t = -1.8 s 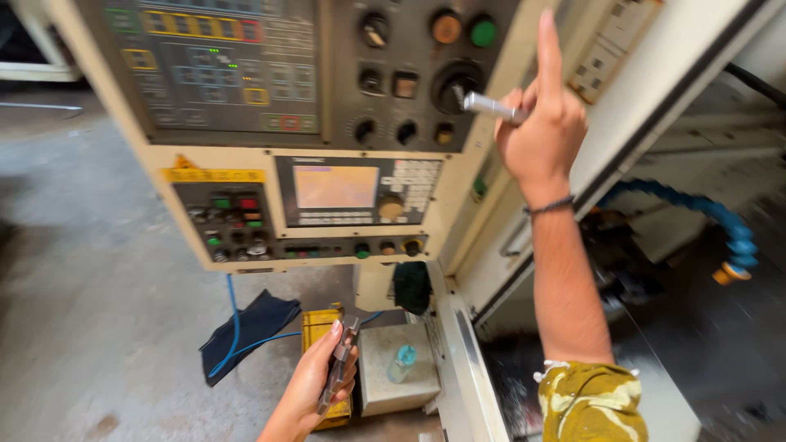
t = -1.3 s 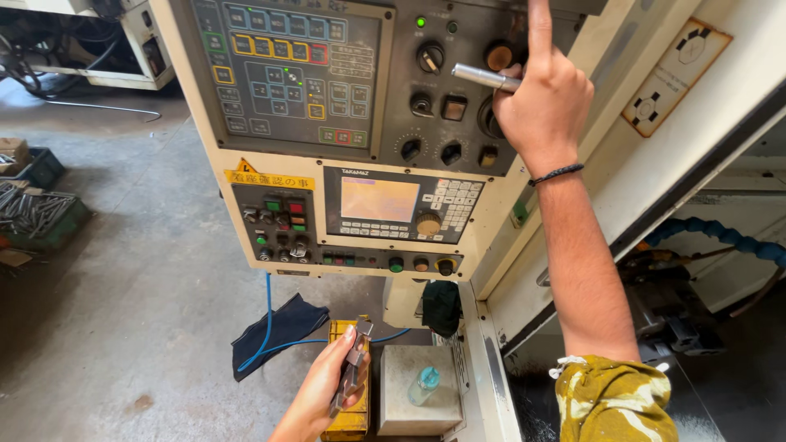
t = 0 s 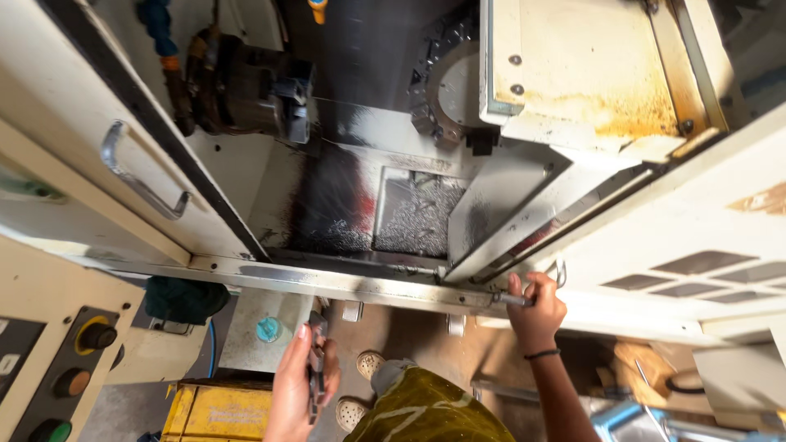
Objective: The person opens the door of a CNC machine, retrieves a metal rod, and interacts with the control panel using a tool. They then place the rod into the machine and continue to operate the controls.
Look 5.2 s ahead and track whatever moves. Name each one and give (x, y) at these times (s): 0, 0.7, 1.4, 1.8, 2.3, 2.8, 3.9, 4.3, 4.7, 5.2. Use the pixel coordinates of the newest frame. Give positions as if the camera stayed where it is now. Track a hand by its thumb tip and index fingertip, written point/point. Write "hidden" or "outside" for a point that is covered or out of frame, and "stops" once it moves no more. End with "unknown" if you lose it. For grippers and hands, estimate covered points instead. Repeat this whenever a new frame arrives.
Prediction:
shiny steel rod: (513, 300) (534, 294) (551, 294) (542, 283) (536, 278) (539, 281) (536, 293) (553, 293) (573, 297) (594, 303)
dark metal snap gauge: (317, 366) (353, 354) (439, 416) (452, 439) (444, 438) (438, 440) (456, 441) (417, 439) (363, 381) (325, 350)
cream sliding machine door with window grid: (675, 239) (712, 237) (756, 242) (739, 229) (731, 226) (729, 225) (719, 251) (727, 243) (692, 260) (655, 270)
left hand: (301, 328)/(323, 341) (347, 316)/(362, 336) (435, 371)/(448, 398) (444, 396)/(460, 421) (437, 390)/(451, 416) (433, 391)/(447, 417) (451, 391)/(461, 421) (407, 391)/(423, 414) (353, 338)/(369, 357) (317, 308)/(333, 330)
right hand: (513, 275)/(531, 276) (556, 289)/(555, 277) (568, 273)/(569, 271) (557, 263)/(558, 260) (554, 262)/(555, 258) (557, 263)/(557, 260) (557, 272)/(556, 269) (572, 274)/(570, 275) (594, 279)/(593, 278) (619, 294)/(619, 288)

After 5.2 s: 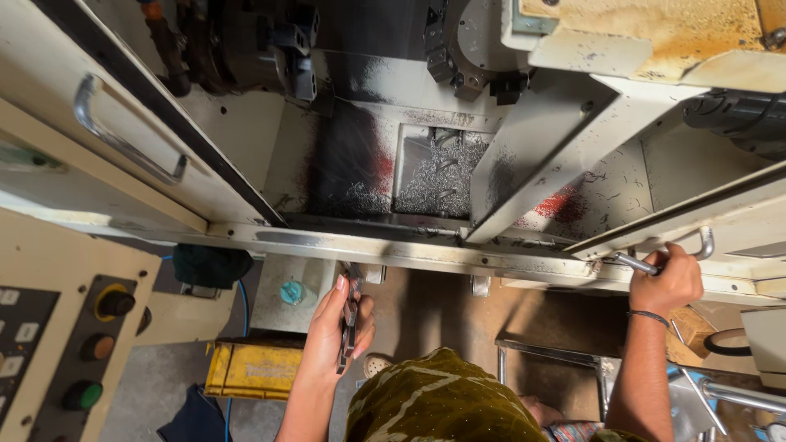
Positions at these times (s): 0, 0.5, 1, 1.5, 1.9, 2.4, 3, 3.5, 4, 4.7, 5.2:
shiny steel rod: (637, 264) (639, 258) (300, 237) (116, 353) outside hidden hidden hidden hidden hidden hidden
dark metal snap gauge: (349, 319) (345, 295) (210, 371) outside outside outside outside outside outside (192, 438) (195, 438)
cream sliding machine door with window grid: (712, 227) (720, 212) hidden hidden hidden hidden hidden hidden hidden hidden hidden
left hand: (339, 278)/(355, 299) (334, 257)/(351, 278) (159, 359)/(197, 354) outside outside outside/(180, 441) outside outside/(160, 441) outside/(166, 436) outside/(169, 427) outside/(170, 427)
right hand: (667, 255)/(668, 248) (658, 259)/(662, 248) (253, 217)/(247, 203) (14, 381)/outside unknown

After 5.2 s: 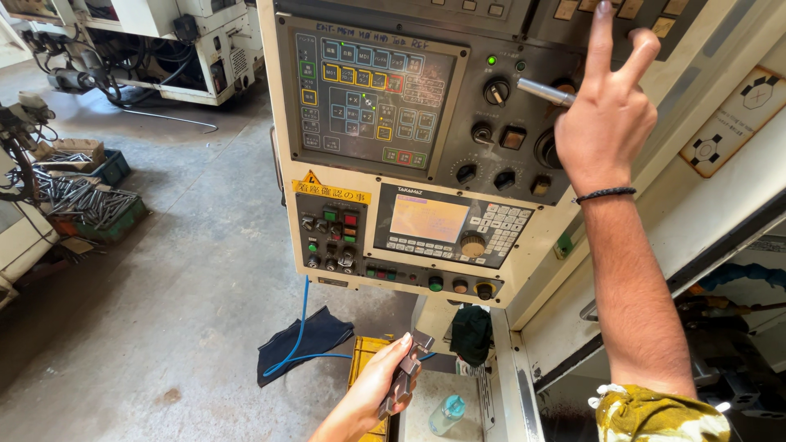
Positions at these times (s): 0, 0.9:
shiny steel rod: (548, 93) (552, 74)

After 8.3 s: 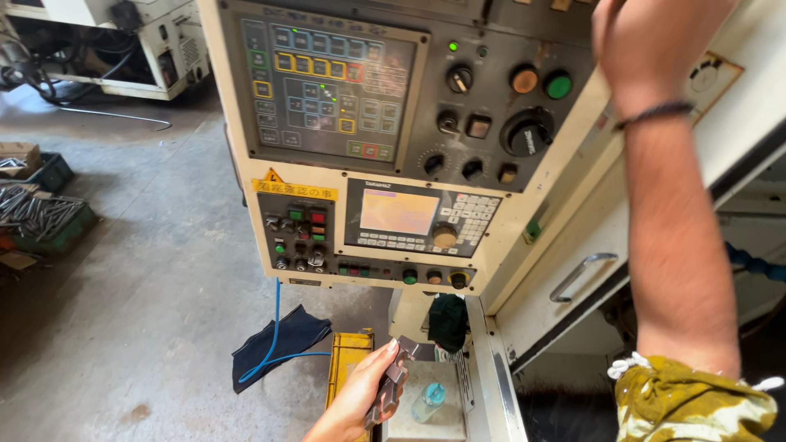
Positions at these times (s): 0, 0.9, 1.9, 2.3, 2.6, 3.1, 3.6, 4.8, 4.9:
shiny steel rod: hidden (393, 72) outside outside outside outside hidden hidden hidden
dark metal snap gauge: (392, 379) (367, 396) outside outside outside outside outside outside outside
left hand: (392, 342)/(399, 363) (369, 352)/(378, 371) outside outside outside outside outside outside outside
right hand: (616, 6)/(621, 20) (427, 79)/(395, 10) outside outside outside outside unknown

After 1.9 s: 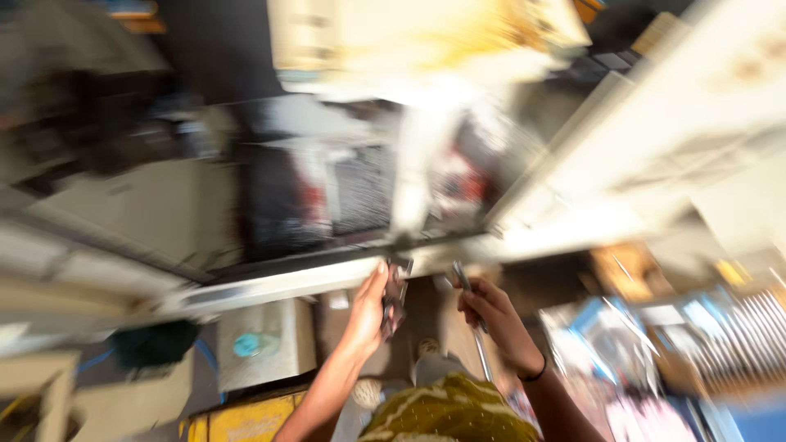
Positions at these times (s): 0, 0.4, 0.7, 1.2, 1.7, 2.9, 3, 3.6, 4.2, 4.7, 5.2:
shiny steel rod: (463, 279) (565, 380) (622, 439) outside (765, 340) hidden hidden hidden hidden hidden hidden
dark metal snap gauge: (394, 295) (517, 336) (570, 424) (567, 409) (589, 417) (593, 423) (593, 423) (593, 423) hidden hidden hidden
cream sliding machine door with window grid: (663, 135) (663, 135) (663, 135) (663, 135) (663, 135) (663, 135) (663, 135) (663, 135) (663, 135) (683, 151) (662, 205)
left hand: (380, 268)/(397, 275) (510, 322)/(509, 330) (567, 401)/(560, 403) (593, 419)/(580, 400) (603, 416)/(586, 416) (526, 375)/(537, 387) (523, 375)/(535, 388) (563, 387)/(570, 403) (459, 261)/(469, 264) (501, 216)/(509, 219) (496, 219)/(501, 220)
right hand: (469, 297)/(456, 293) (562, 391)/(554, 386) outside/(604, 438) outside (760, 330)/(775, 322) (735, 356)/(730, 352) (736, 357)/(731, 354) outside/(629, 433) (501, 261)/(499, 251) (542, 241)/(527, 230) (581, 235)/(585, 217)

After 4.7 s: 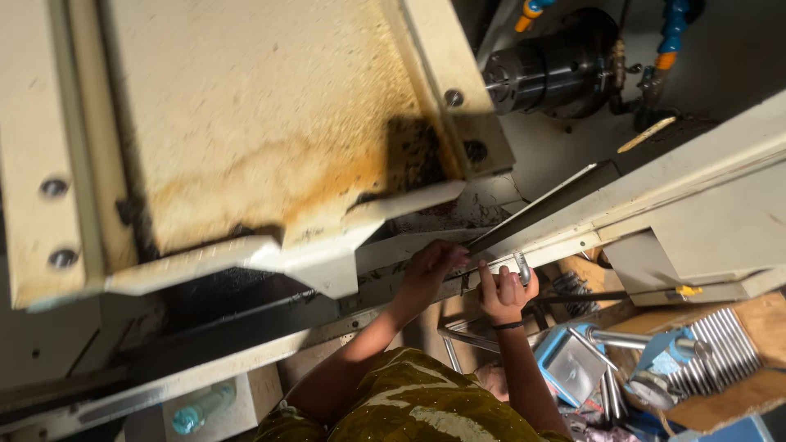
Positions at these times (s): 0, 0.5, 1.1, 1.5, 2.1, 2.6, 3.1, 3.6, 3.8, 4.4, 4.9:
cream sliding machine door with window grid: (639, 190) (605, 236) stops
shiny steel rod: (493, 86) (493, 86) (474, 89) (495, 172) (540, 289) (614, 427) outside outside outside outside outside
left hand: (452, 253)/(461, 253) (448, 246)/(454, 244) (411, 243)/(409, 232) (411, 251)/(408, 239) (525, 278)/(536, 265) (603, 401)/(609, 389) (592, 413)/(600, 400) (573, 411)/(578, 400) (568, 415)/(572, 404) (573, 426)/(577, 418) (557, 417)/(558, 399)
right hand: (498, 271)/(481, 261) (537, 265)/(539, 247) (469, 88)/(472, 79) (487, 168)/(484, 162) (554, 325)/(542, 297) (593, 429)/(578, 405) outside/(598, 423) outside/(592, 412) outside/(592, 418) outside/(602, 431) outside/(594, 420)

